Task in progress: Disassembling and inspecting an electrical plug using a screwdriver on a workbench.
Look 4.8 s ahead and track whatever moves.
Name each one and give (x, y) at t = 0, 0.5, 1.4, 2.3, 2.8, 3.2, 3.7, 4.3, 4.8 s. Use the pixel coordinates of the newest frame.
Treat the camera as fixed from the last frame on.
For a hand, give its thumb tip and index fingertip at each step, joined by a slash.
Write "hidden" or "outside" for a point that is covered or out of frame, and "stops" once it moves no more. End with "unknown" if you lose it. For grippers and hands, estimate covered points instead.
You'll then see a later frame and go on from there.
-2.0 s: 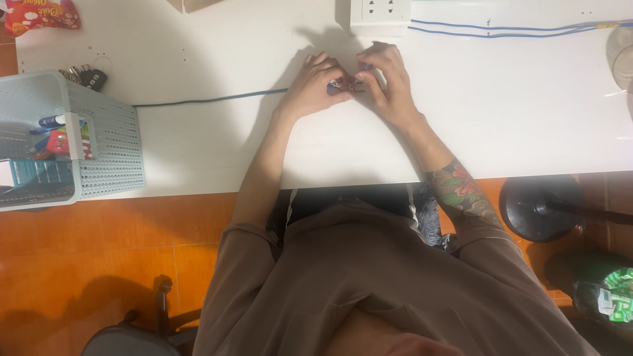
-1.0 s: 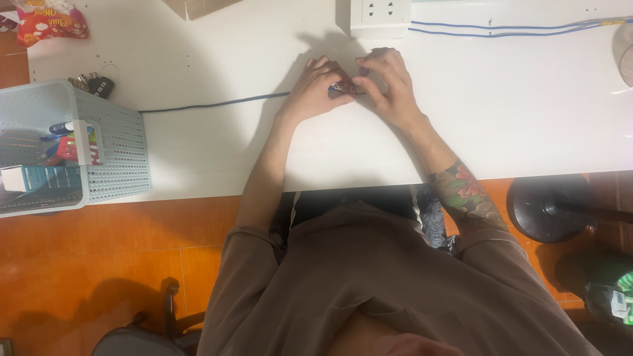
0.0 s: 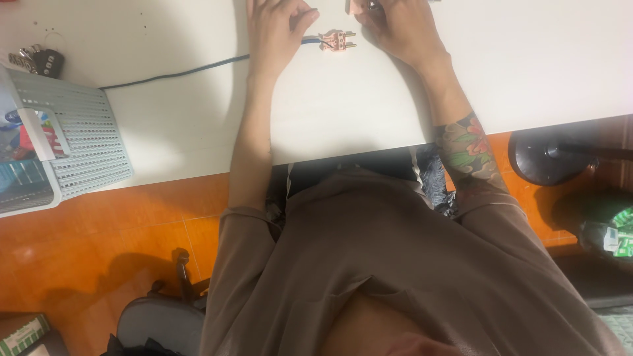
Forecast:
pink plug with blue cord: (335, 41) (332, 43) (340, 43) (340, 31) (339, 30) (343, 15) outside outside outside
pink plug cover: (354, 7) (336, 39) (340, 43) (340, 30) (339, 29) (344, 14) outside outside outside
small clear-handled screwdriver: (376, 5) (375, 21) (378, 21) (380, 12) (380, 12) (372, 14) (357, 6) outside outside
left hand: (314, 13)/(305, 18) (311, 9)/(306, 16) (341, 36)/(336, 41) (336, 26)/(336, 19) (333, 25)/(339, 14) (332, 15)/(345, 14) outside outside outside
right hand: (367, 13)/(363, 14) (336, 51)/(339, 33) (338, 52)/(345, 37) (338, 39)/(343, 16) (337, 42)/(343, 16) (337, 27)/(343, 14) (323, 17)/outside (315, 1)/(316, 5) (320, 5)/(319, 6)

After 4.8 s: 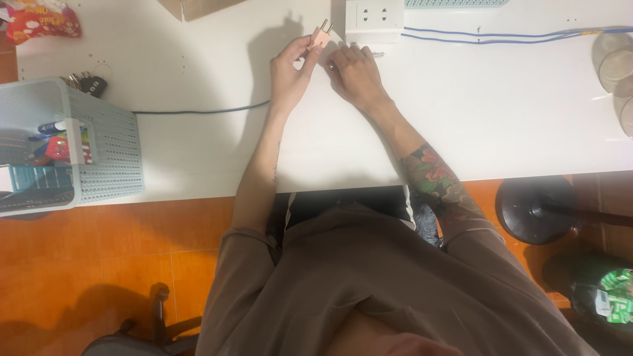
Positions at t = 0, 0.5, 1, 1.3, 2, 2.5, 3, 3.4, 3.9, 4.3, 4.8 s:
pink plug with blue cord: (319, 39) (335, 53) (333, 53) (334, 55) (341, 55) (314, 34) (320, 37) (323, 38) (327, 39) stops
pink plug cover: (320, 39) (326, 45) (331, 53) (335, 57) (342, 55) (315, 34) (321, 38) (324, 39) (328, 40) stops
small clear-handled screwdriver: (351, 60) (357, 58) (353, 59) (352, 59) (369, 48) (379, 51) (363, 58) (361, 59) (354, 55) stops
left hand: (318, 48)/(316, 41) (336, 59)/(341, 52) (335, 59)/(342, 53) (328, 53)/(339, 56) (332, 55)/(340, 53) (304, 38)/(313, 40) (312, 40)/(322, 39) (317, 44)/(320, 37) (325, 50)/(321, 46) (327, 53)/(322, 51) (327, 53)/(322, 51)
right hand: (333, 65)/(332, 65) (346, 58)/(338, 53) (345, 58)/(338, 57) (347, 59)/(338, 57) (357, 48)/(355, 42) (373, 50)/(383, 45) (360, 60)/(360, 53) (358, 61)/(359, 55) (360, 61)/(362, 57) (362, 59)/(359, 56) (363, 57)/(359, 56)

